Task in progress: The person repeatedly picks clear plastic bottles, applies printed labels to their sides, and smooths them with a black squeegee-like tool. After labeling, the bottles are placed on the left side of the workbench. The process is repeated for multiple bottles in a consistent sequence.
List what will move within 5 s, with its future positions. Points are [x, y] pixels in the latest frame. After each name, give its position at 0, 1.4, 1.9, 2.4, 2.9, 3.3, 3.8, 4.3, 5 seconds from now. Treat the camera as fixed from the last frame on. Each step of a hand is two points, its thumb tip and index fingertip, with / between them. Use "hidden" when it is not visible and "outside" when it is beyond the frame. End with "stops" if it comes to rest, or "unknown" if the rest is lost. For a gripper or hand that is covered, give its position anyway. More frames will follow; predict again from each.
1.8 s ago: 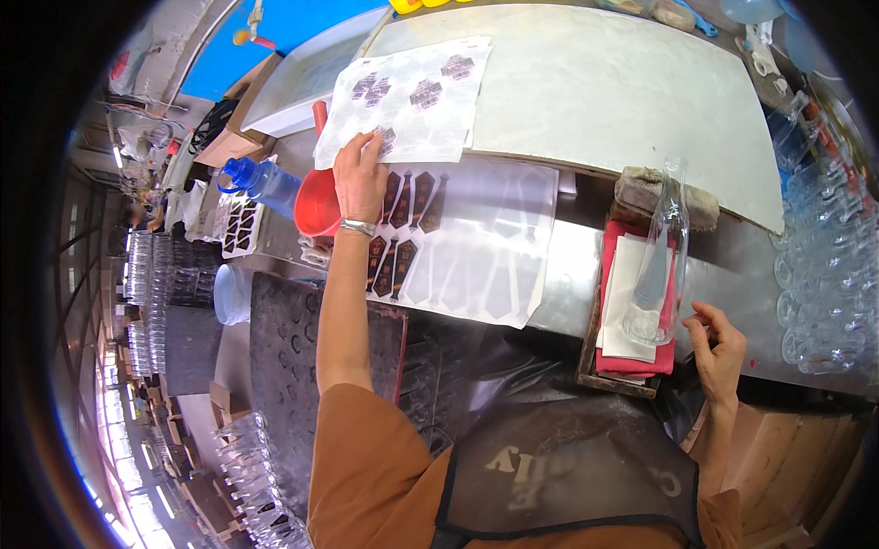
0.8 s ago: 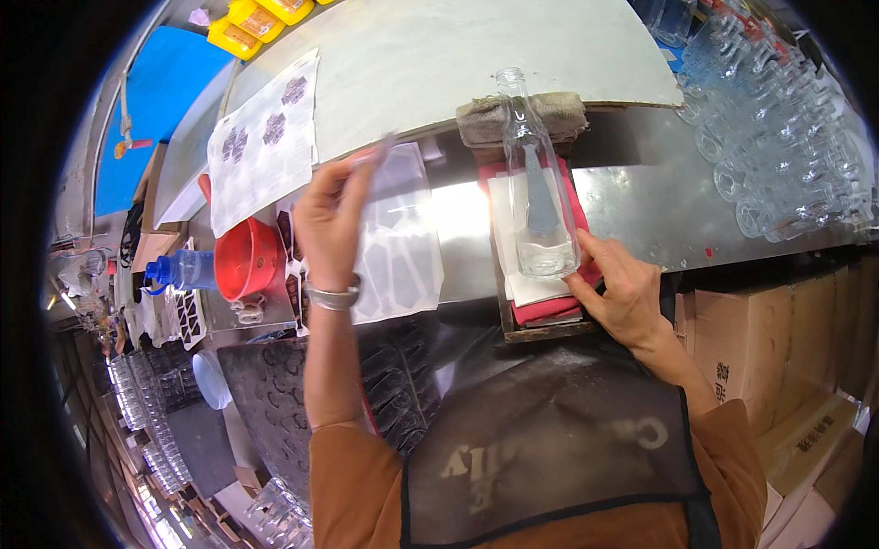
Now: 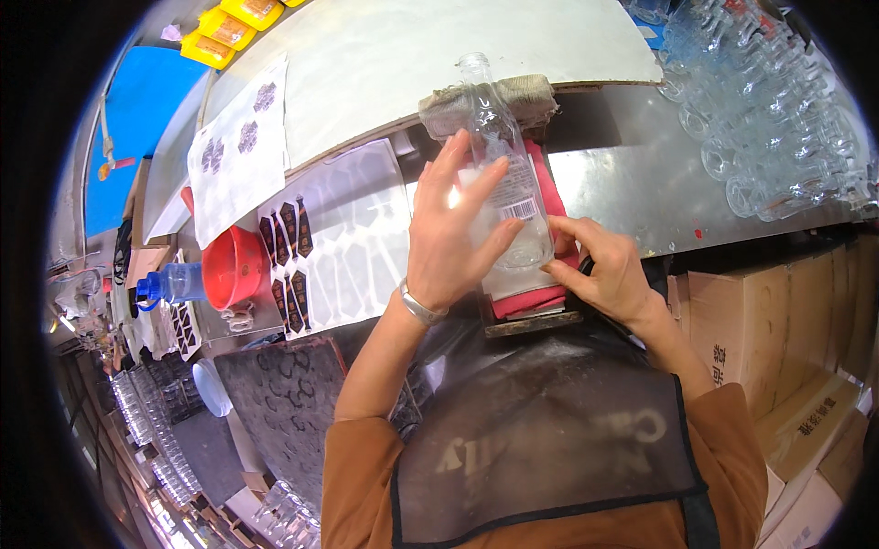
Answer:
black squeegee: [588, 266] [569, 264] [569, 261] [601, 184] [546, 109] [522, 167] [493, 239] [485, 240] [517, 164]
clear barcode label: [510, 188] [515, 204] [515, 204] [517, 202] [511, 203] [509, 200] [507, 197] [505, 194] [516, 207]
right hand: [553, 264]/[552, 222] [530, 206]/[532, 175] [528, 207]/[530, 177] [606, 158]/[586, 149] [556, 110]/[544, 78] [522, 214]/[492, 204] [513, 211]/[502, 195] [538, 256]/[512, 248] [524, 165]/[503, 132]

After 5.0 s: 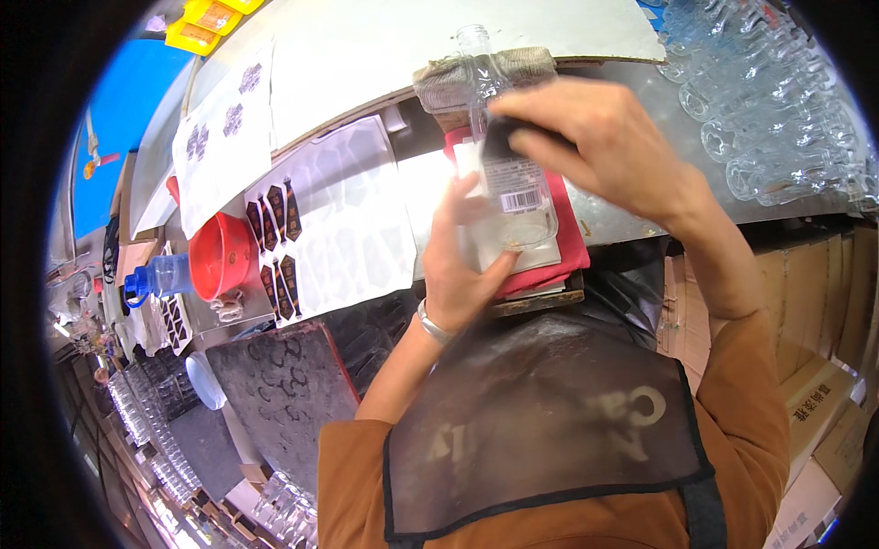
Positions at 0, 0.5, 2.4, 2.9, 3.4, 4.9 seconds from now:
clear bottle: [505, 154] [499, 117] [215, 384] stops
clear bottle: hidden hidden hidden hidden [724, 73] [501, 154]
black squeegee: [515, 137] hidden [543, 109] [545, 117] [742, 82] hidden
left hand: [505, 249]/[439, 169] [531, 240]/[455, 171] [186, 379]/[186, 387] [185, 388]/[183, 398] [235, 159]/[192, 140] [511, 215]/[463, 153]
right hand: [523, 138]/[500, 105] [492, 201]/[480, 191] [549, 87]/[530, 56] [560, 89]/[539, 72] [752, 37]/[757, 26] [543, 225]/[544, 177]

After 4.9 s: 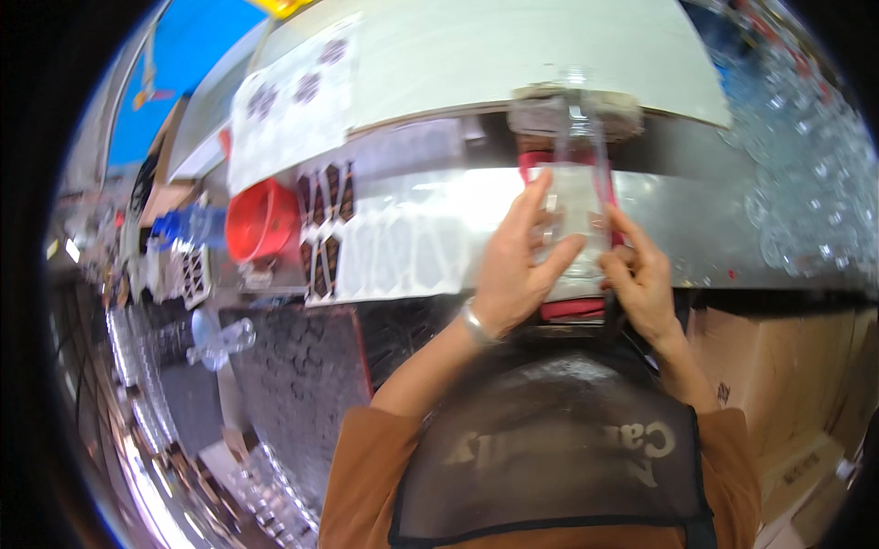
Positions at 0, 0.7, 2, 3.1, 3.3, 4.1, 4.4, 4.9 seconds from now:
black squeegee: hidden [662, 285] [685, 257] hidden hidden hidden hidden hidden
black tie-shaped label: [330, 261] [330, 261] [596, 241] [549, 259] [550, 258] [553, 204] stops
left hand: [577, 243]/[542, 175] [357, 300]/[335, 280] [513, 210]/[528, 144] [576, 210]/[586, 148] [575, 207]/[583, 145] [563, 232]/[546, 175] stops
right hand: [599, 258]/[606, 214] [666, 224]/[654, 212] [634, 230]/[630, 216] [588, 236]/[605, 173] [589, 234]/[605, 173] [599, 226]/[598, 193] stops

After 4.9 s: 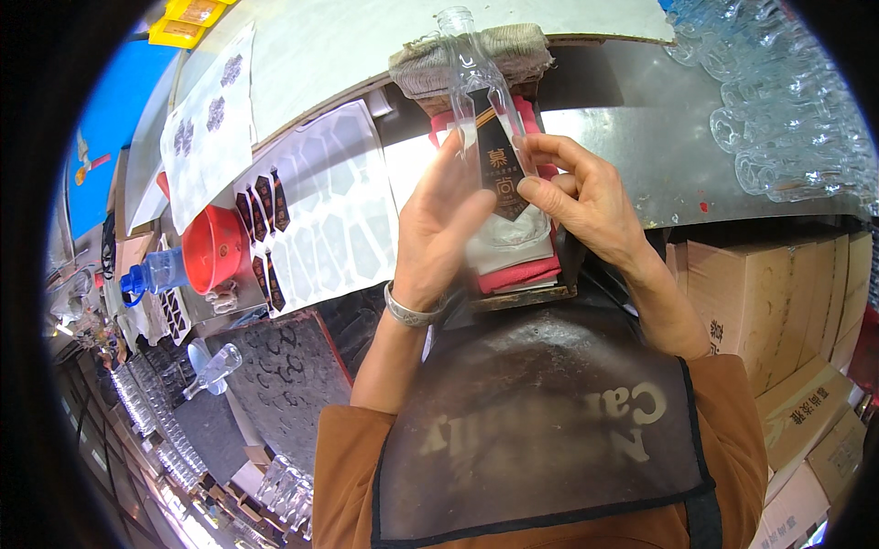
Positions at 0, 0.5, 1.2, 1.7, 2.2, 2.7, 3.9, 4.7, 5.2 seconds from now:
black squeegee: hidden [547, 135] [513, 15] [565, 155] [561, 150] [561, 151] hidden hidden hidden
left hand: [489, 198]/[456, 135] [491, 199]/[454, 135] [492, 194]/[453, 134] [456, 94]/[487, 111] [455, 90]/[481, 126] [458, 70]/[492, 109] [515, 255]/[445, 158] [505, 253]/[429, 160] [507, 249]/[429, 158]
right hand: [521, 184]/[522, 143] [565, 114]/[546, 93] [523, 4]/outside [486, 79]/[515, 121] [471, 72]/[522, 107] [486, 76]/[512, 114] [516, 172]/[482, 162] [549, 224]/[535, 215] [556, 232]/[535, 217]

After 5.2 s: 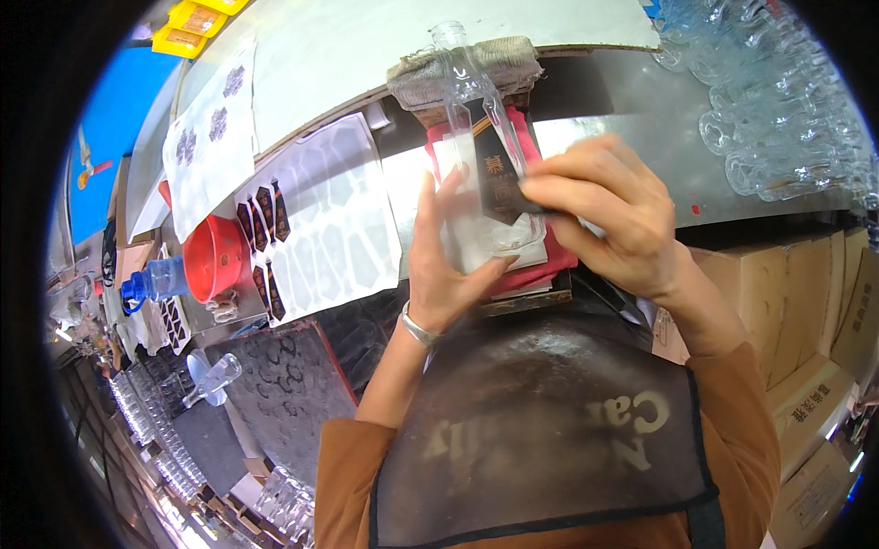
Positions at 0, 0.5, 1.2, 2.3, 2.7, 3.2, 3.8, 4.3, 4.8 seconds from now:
black squeegee: hidden [484, 120] [570, 222] hidden hidden hidden hidden hidden hidden
clear barcode label: [218, 124] [218, 124] [218, 124] [218, 124] [218, 124] [218, 124] [251, 135] [402, 93] [482, 160]
left hand: [503, 255]/[428, 167] [510, 257]/[435, 170] [533, 248]/[454, 157] [273, 159]/[239, 149] [278, 154]/[258, 138] [272, 160]/[242, 137] [267, 153]/[260, 151] [400, 138]/[392, 132] [492, 190]/[491, 135]
right hand: [550, 236]/[529, 220] [501, 122]/[483, 105] [584, 207]/[561, 203] [585, 175]/[584, 158] [565, 228]/[565, 175] [549, 245]/[551, 177] [548, 238]/[547, 178] [537, 240]/[543, 178] [533, 243]/[531, 182]

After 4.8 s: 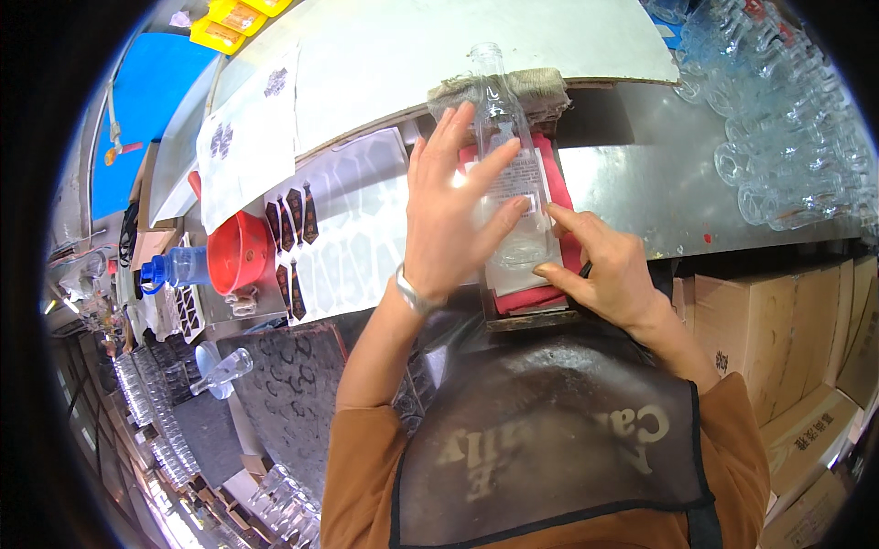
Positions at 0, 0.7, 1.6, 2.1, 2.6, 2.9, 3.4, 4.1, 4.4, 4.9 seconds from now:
clear bottle: [511, 167] [516, 164] [515, 164] [517, 164] [522, 165] [523, 163] [513, 166] [513, 169] [317, 307] [228, 368]
black squeegee: hidden [576, 263] [580, 257] [572, 123] [499, 84] [527, 117] [565, 130] [572, 48] [532, 91] [515, 107]
clear barcode label: [515, 181] [521, 194] [528, 190] [528, 191] [513, 198] [515, 192] [519, 190] [500, 204] hidden hidden
left hand: [520, 210]/[522, 159] [514, 207]/[512, 154] [514, 213]/[508, 158] [523, 222]/[501, 152] [543, 268]/[467, 175] [541, 266]/[464, 178] [522, 275]/[470, 180] [488, 73]/[456, 43] [201, 291]/[213, 251] [204, 362]/[202, 367]
right hand: [553, 263]/[555, 205] [534, 198]/[544, 167] [549, 186]/[547, 164] [577, 132]/[570, 105] [522, 134]/[498, 113] [529, 126]/[514, 108] [576, 158]/[578, 129] [572, 97]/[567, 76] [547, 84]/[535, 55] [518, 90]/[504, 61]

